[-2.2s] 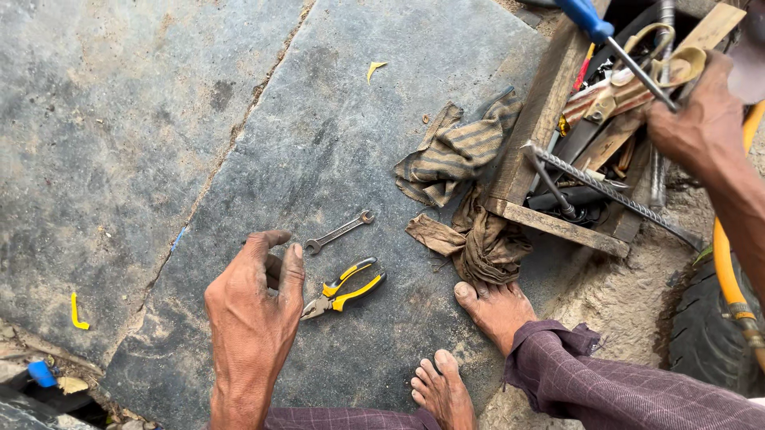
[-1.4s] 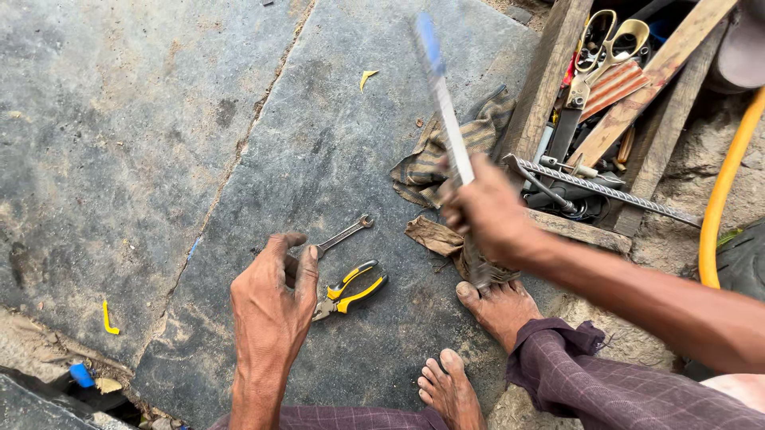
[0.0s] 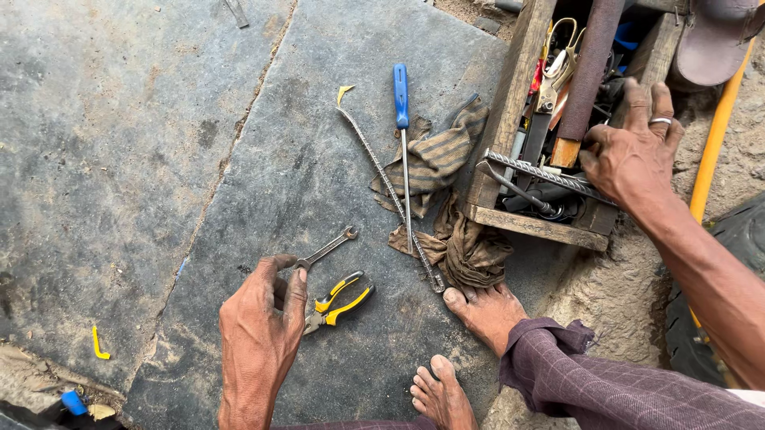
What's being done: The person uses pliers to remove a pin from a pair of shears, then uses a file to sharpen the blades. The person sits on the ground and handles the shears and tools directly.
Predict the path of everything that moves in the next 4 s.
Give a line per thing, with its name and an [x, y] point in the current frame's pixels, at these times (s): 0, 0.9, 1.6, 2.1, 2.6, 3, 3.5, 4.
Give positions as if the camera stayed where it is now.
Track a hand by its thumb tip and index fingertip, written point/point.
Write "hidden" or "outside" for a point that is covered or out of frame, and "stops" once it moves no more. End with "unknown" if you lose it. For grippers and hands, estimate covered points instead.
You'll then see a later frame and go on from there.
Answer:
thick rebar tire lever: [562, 180] [562, 180] [582, 181] [637, 111] [591, 103] [608, 101] [596, 99] [618, 76]
brass valve stem with rubber base: hidden [518, 185] [385, 260] [370, 260] [373, 261] [360, 272] [380, 284] [424, 276]
left hand: [302, 274]/[290, 263] [390, 286]/[382, 261] [377, 276]/[378, 263] [364, 277]/[361, 263] [362, 277]/[361, 264] [356, 259]/[353, 276] [381, 267]/[370, 264] [404, 247]/[435, 255]
right hand: [586, 158]/[594, 144] [535, 177]/[534, 181] [523, 197]/[524, 166] [634, 117]/[642, 123] [616, 94]/[616, 93] [642, 90]/[646, 85] [635, 83]/[636, 80] [541, 191]/[541, 183]

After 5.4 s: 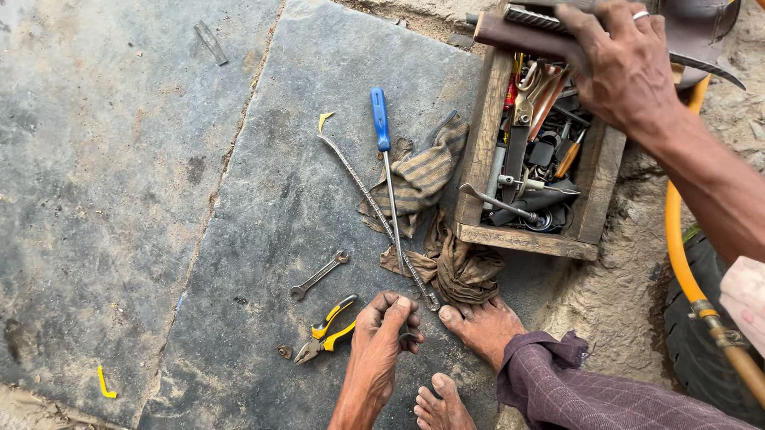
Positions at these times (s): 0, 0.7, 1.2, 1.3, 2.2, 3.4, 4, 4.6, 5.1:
thick rebar tire lever: [622, 43] [623, 35] [623, 35] [623, 35] [623, 35] [623, 35] [623, 35] [561, 117] [528, 162]
brass-handled shears: [522, 111] [562, 134] [628, 119] [617, 116] [568, 119] [723, 134] [701, 123] [631, 105] [584, 94]
wooden sanding stick: [574, 49] [635, 56] [690, 89] [690, 90] [661, 120] [676, 170] [665, 162] [559, 156] [559, 156]
brass valve stem with rubber base: [405, 331] [396, 313] [397, 314] [395, 313] [394, 315] [397, 310] [396, 310] hidden hidden
left hand: [404, 300]/[414, 310] [403, 309]/[403, 293] [401, 315]/[402, 290] [401, 317]/[402, 292] [401, 318]/[405, 294] [404, 312]/[410, 291] [406, 313]/[411, 291] [398, 305]/[380, 286] [420, 277]/[413, 283]
right hand: [577, 58]/[558, 31] [576, 130]/[534, 139] [611, 143]/[576, 142] [594, 135]/[566, 134] [522, 134]/[534, 113] [699, 119]/[738, 85] [663, 123]/[712, 77] [594, 117]/[601, 112] [550, 134]/[548, 141]

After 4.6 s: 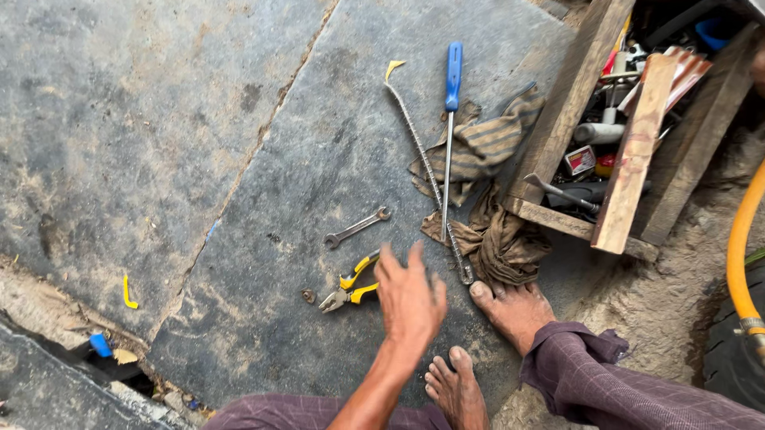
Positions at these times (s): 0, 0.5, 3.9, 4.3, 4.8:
thick rebar tire lever: [712, 80] [642, 131] hidden hidden hidden
brass-handled shears: [741, 112] [687, 91] [622, 133] [627, 139] [607, 141]
brass valve stem with rubber base: hidden hidden [421, 257] [417, 245] [410, 226]
left hand: [431, 269]/[416, 247] [454, 250]/[445, 254] [389, 249]/[377, 242] [412, 270]/[407, 257] [406, 229]/[411, 218]
right hand: [688, 120]/[696, 117] [634, 129]/[628, 137] [623, 184]/[640, 167] [647, 192]/[669, 186] [623, 192]/[636, 186]

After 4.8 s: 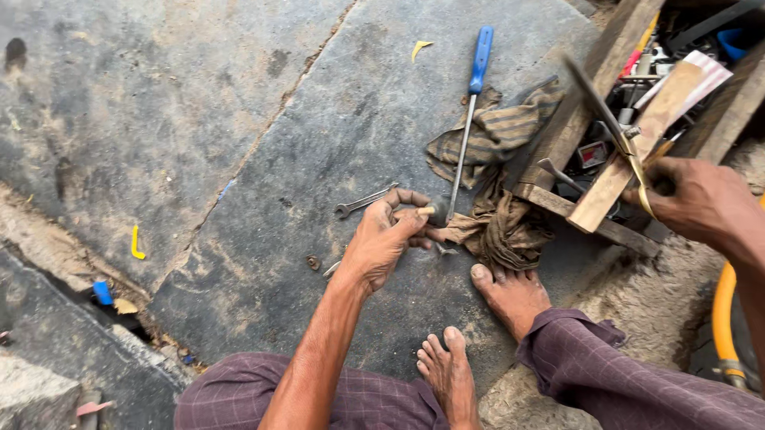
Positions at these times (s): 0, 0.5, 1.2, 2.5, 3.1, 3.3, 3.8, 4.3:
brass-handled shears: [625, 146] [485, 229] [463, 227] [470, 233] stops
brass valve stem with rubber base: [426, 213] [405, 175] [444, 193] [455, 202] [456, 214] [456, 207] [453, 219] [458, 207]
left hand: [422, 215]/[426, 205] [400, 179]/[403, 172] [443, 199]/[441, 202] [444, 193]/[436, 190] [445, 201]/[445, 212] [443, 191]/[443, 193] [449, 201]/[444, 205] [443, 193]/[441, 213]
right hand: [636, 197]/[647, 193] [490, 276]/[490, 287] [476, 275]/[469, 270] [466, 277]/[477, 285] [479, 281]/[490, 282] [474, 281]/[477, 281] [480, 280]/[479, 272] [473, 284]/[482, 281]

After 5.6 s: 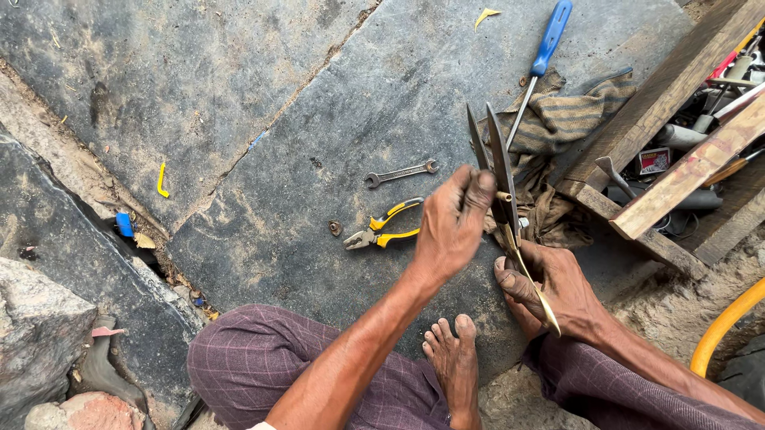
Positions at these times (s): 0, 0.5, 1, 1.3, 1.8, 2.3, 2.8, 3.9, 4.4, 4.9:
brass-handled shears: [508, 227] [509, 221] [512, 224] [505, 219] [514, 218] [510, 215] [511, 215] [532, 207] [513, 219] [512, 219]
brass valve stem with rubber base: [502, 196] [508, 201] [513, 197] [512, 196] [511, 195] [512, 192] [505, 184] [481, 184] [486, 197] [482, 219]
left hand: [489, 176]/[484, 201] [501, 182]/[492, 202] [502, 183]/[492, 199] [500, 184]/[493, 198] [501, 180]/[496, 197] [500, 181]/[494, 201] [491, 172]/[491, 197] [476, 193]/[487, 175] [483, 213]/[482, 187] [487, 216]/[489, 194]
right hand: [499, 273]/[511, 275] [527, 277]/[512, 275] [508, 278]/[514, 277] [525, 269]/[504, 278] [511, 271]/[510, 264] [516, 263]/[508, 264] [507, 258]/[509, 272] [508, 257]/[534, 234] [492, 273]/[535, 236] [489, 273]/[534, 242]

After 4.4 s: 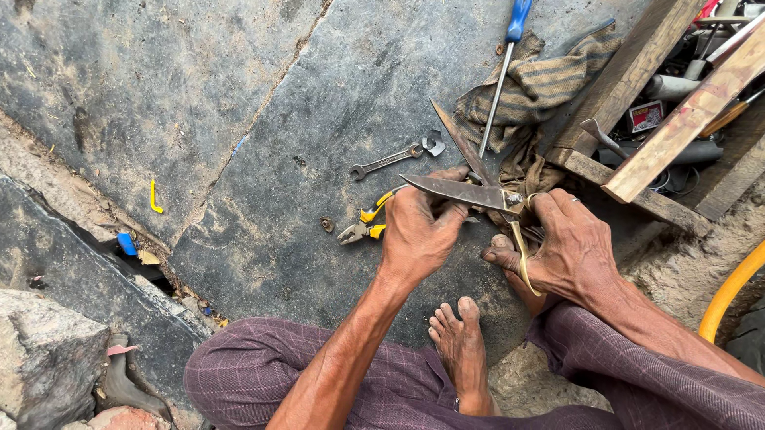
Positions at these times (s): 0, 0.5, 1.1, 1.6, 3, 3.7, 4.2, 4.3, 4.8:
brass-handled shears: [504, 199] [504, 199] [511, 204] [525, 205] [507, 219] [508, 226] [502, 228] stops
brass valve stem with rubber base: [469, 182] [467, 205] [461, 178] [464, 188] [481, 194] [481, 196] [470, 209] [467, 205] [468, 201]
left hand: [467, 199]/[464, 172] [472, 202]/[472, 178] [461, 187]/[463, 179] [463, 190]/[471, 182] [474, 194]/[487, 201] [467, 191]/[488, 200] [470, 210]/[472, 219] [468, 207]/[475, 220] [467, 194]/[472, 202]
right hand: [488, 258]/[530, 214] [485, 258]/[530, 221] [493, 248]/[536, 239] [508, 263]/[548, 228] [491, 268]/[524, 245] [491, 272]/[531, 259] [493, 290]/[524, 248] [493, 289]/[522, 256] [490, 263]/[504, 241]

